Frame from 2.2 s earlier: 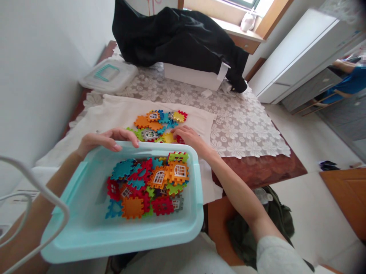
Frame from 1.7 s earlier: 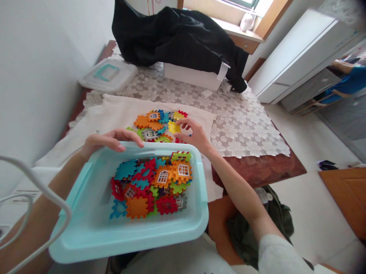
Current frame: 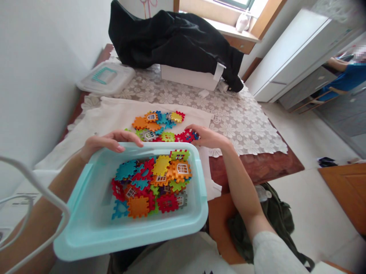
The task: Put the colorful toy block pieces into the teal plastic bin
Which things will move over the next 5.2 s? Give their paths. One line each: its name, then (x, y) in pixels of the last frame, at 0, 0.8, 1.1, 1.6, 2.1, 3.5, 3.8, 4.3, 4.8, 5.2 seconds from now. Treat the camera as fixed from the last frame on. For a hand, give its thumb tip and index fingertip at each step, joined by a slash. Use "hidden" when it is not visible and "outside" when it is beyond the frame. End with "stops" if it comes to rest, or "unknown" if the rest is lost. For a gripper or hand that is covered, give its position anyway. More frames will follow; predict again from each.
red and blue toy tiles: (186, 137) (177, 142) (146, 165) (138, 167) stops
red and lime toy tiles: hidden hidden hidden (170, 138) (165, 139) (174, 136) (181, 133) (171, 138) (185, 129) (177, 161)
right hand: (192, 144)/(184, 132) (182, 132)/(171, 114) (171, 137)/(167, 124) (172, 145)/(167, 137) (172, 144)/(171, 144) (168, 140)/(171, 131) (172, 130)/(176, 129) (169, 140)/(173, 139) (183, 122)/(184, 120) (190, 150)/(170, 149)

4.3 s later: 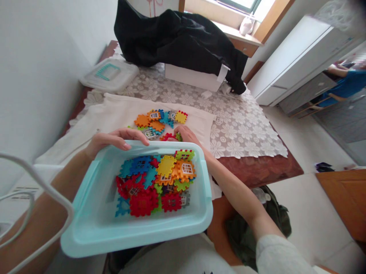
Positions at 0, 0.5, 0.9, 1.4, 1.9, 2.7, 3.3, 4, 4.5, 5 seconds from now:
red and lime toy tiles: (173, 137) (188, 129) (180, 161) (184, 168) stops
right hand: (171, 139)/(175, 139) (187, 122)/(187, 120) (196, 149)/(174, 148) (168, 147)/(165, 138) (170, 139)/(176, 143) (177, 146)/(171, 139) (179, 142)/(177, 138) (181, 140)/(176, 138) (183, 137)/(180, 135) (182, 139)/(179, 135)

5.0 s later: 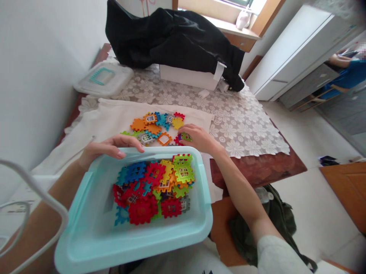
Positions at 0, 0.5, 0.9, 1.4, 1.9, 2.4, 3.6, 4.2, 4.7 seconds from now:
lime and purple toy tiles: (186, 137) (171, 167) (143, 207) (145, 207) (146, 207) (145, 206) (144, 208) stops
yellow and gray toy tiles: hidden hidden (177, 124) (176, 134) (178, 133) (185, 126) (183, 197) (183, 201) (183, 202)
red and orange toy tiles: hidden hidden hidden hidden hidden hidden (189, 137) (169, 140) (169, 140)
right hand: (180, 141)/(176, 137) (190, 175)/(170, 137) (172, 144)/(171, 126) (175, 138)/(174, 137) (179, 134)/(176, 135) (185, 127)/(184, 129) (182, 137)/(184, 126) (168, 148)/(163, 137) (168, 148)/(164, 136)

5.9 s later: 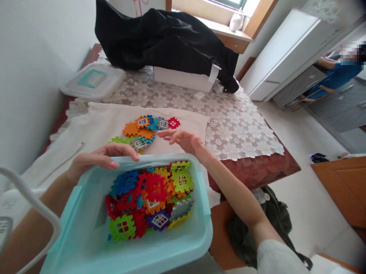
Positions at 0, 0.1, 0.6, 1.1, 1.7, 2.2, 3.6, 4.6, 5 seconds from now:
teal plastic bin: (129, 218) (129, 217) (132, 218) (137, 218) (137, 217) (134, 217) (139, 218) (143, 214) (143, 215)
lime and purple toy tiles: (141, 224) (161, 220) (162, 221) (163, 221) (162, 221) (163, 220) (164, 220) (164, 218) (164, 217)
red and orange toy tiles: (154, 193) (141, 215) (132, 226) (133, 227) (132, 227) (133, 226) (135, 226) (136, 223) (136, 223)
gray, red and lime toy tiles: hidden hidden hidden hidden hidden (187, 137) (175, 134) (184, 133) (166, 185)
right hand: (167, 144)/(159, 145) (167, 138)/(160, 128) (164, 158)/(157, 151) (186, 164)/(188, 165) (191, 160)/(187, 162) (181, 139)/(180, 135) (171, 138)/(169, 128) (170, 133)/(178, 136) (199, 168)/(147, 148)

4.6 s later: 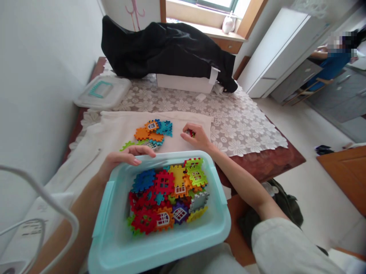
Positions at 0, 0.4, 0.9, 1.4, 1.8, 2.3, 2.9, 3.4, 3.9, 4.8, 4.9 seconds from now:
teal plastic bin: (161, 209) (162, 210) (160, 210) (157, 210) (157, 212) (157, 212) (157, 212) (157, 212) (157, 212) (162, 195) (163, 195)
red and blue toy tiles: (146, 179) (146, 179) (141, 181) (141, 182) (139, 183) (139, 183) (139, 183) (139, 183) (139, 183) (144, 170) (145, 170)
red and lime toy tiles: (196, 177) (198, 177) (198, 175) (197, 176) (197, 177) (197, 177) (197, 177) (197, 177) (197, 177) (198, 168) (199, 168)
lime and purple toy tiles: (180, 213) (180, 212) (181, 213) (180, 213) (180, 214) (180, 214) (180, 214) (180, 214) (180, 214) (181, 201) (181, 201)
yellow and gray toy tiles: (198, 206) (198, 204) (199, 205) (199, 205) (198, 206) (198, 206) (198, 206) (198, 206) (198, 206) (198, 195) (199, 195)
red and orange toy tiles: (154, 219) (155, 219) (154, 219) (154, 220) (154, 221) (154, 221) (154, 221) (154, 221) (154, 221) (156, 204) (156, 204)
gray, red and lime toy tiles: (190, 133) (182, 180) (166, 196) (165, 197) (164, 198) (164, 198) (164, 198) (164, 198) (164, 198) (167, 185) (167, 184)
orange window tile: (152, 126) (152, 126) (152, 126) (152, 126) (152, 126) (152, 126) (172, 121) (180, 136) (179, 140) (183, 123) (189, 124)
pile of colorful toy tiles: (149, 138) (149, 138) (149, 138) (149, 138) (152, 141) (155, 141) (170, 139) (173, 141) (169, 142) (171, 139) (171, 139)
left hand: (139, 164)/(149, 155) (142, 164)/(152, 156) (143, 163)/(153, 157) (146, 158)/(158, 152) (134, 140)/(137, 138) (149, 142)/(141, 131) (170, 133)/(168, 124) (169, 132)/(169, 126) (143, 166)/(163, 151) (140, 155)/(144, 149) (141, 155)/(146, 149)
right hand: (178, 133)/(185, 136) (217, 155)/(164, 146) (165, 150)/(155, 143) (171, 144)/(159, 139) (165, 156)/(154, 143) (165, 159)/(154, 142) (169, 139)/(167, 123) (171, 135)/(170, 124) (171, 144)/(168, 133) (184, 126)/(182, 123) (196, 128)/(181, 126)

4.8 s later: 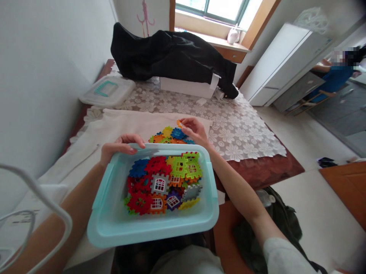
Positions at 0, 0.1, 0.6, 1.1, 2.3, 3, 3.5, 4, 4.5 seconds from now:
orange window tile: (180, 124) (185, 124) (180, 183) (181, 182) (176, 185) (179, 186) stops
dark blue toy tile: (178, 134) (178, 134) (180, 135) (190, 125) (168, 207) stops
turquoise square toy tile: hidden hidden hidden (180, 133) (151, 182) (137, 205) stops
blue window tile: hidden hidden hidden hidden (183, 134) (183, 152) (176, 161) stops
turquoise triangular toy tile: hidden hidden hidden hidden hidden hidden (186, 134) (190, 128) (156, 198)
right hand: (181, 127)/(181, 125) (192, 129)/(179, 127) (175, 138)/(174, 131) (191, 121)/(180, 127) (177, 135)/(179, 128) (173, 137)/(174, 130) (183, 135)/(183, 133) (189, 119)/(190, 121) (172, 139)/(172, 131)

